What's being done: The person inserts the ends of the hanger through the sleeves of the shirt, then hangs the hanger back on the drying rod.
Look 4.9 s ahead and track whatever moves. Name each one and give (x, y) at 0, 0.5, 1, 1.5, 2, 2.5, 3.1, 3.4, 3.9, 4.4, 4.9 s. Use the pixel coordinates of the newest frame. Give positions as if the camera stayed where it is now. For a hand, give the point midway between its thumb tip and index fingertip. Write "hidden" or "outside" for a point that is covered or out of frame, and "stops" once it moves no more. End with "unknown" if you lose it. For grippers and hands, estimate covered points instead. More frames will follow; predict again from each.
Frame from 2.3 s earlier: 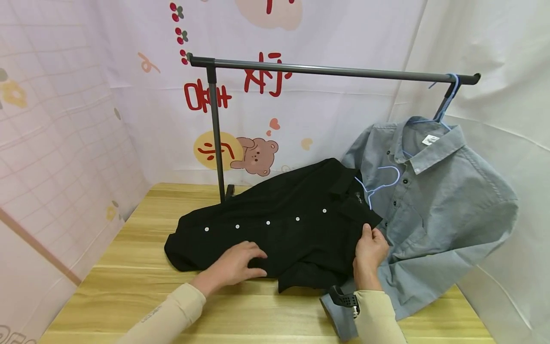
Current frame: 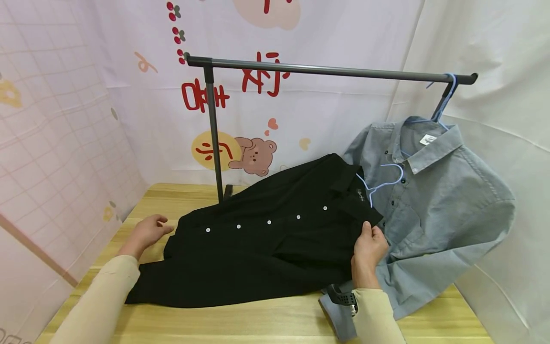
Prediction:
black button-up shirt: (275, 234) (278, 234) (284, 232) (284, 232) (285, 232) (284, 232) (283, 232) (282, 232) (281, 231) (277, 228) (269, 221)
light blue hanger: (371, 190) (378, 190) (385, 184) (384, 185) (383, 185) (381, 184) (377, 183) (374, 182) (359, 172) (320, 152) (295, 132)
left hand: (167, 225) (184, 216) (202, 232) (202, 219) (188, 195) (213, 235) (208, 184) (220, 162) stops
right hand: (369, 232) (376, 231) (384, 226) (384, 227) (383, 227) (381, 226) (377, 226) (376, 224) (367, 213) (339, 189) (318, 168)

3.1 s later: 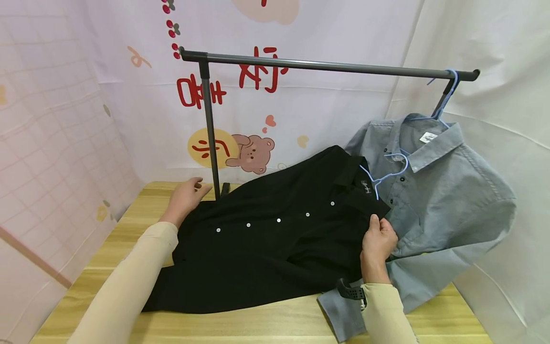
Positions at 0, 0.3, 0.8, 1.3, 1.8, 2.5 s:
black button-up shirt: (281, 231) (281, 231) (279, 230) (275, 228) (267, 221) (255, 204)
light blue hanger: (376, 182) (373, 180) (358, 170) (319, 150) (293, 130) (265, 89)
left hand: (204, 182) (217, 160) stops
right hand: (377, 225) (375, 223) (367, 212) (339, 188) (317, 167) (294, 126)

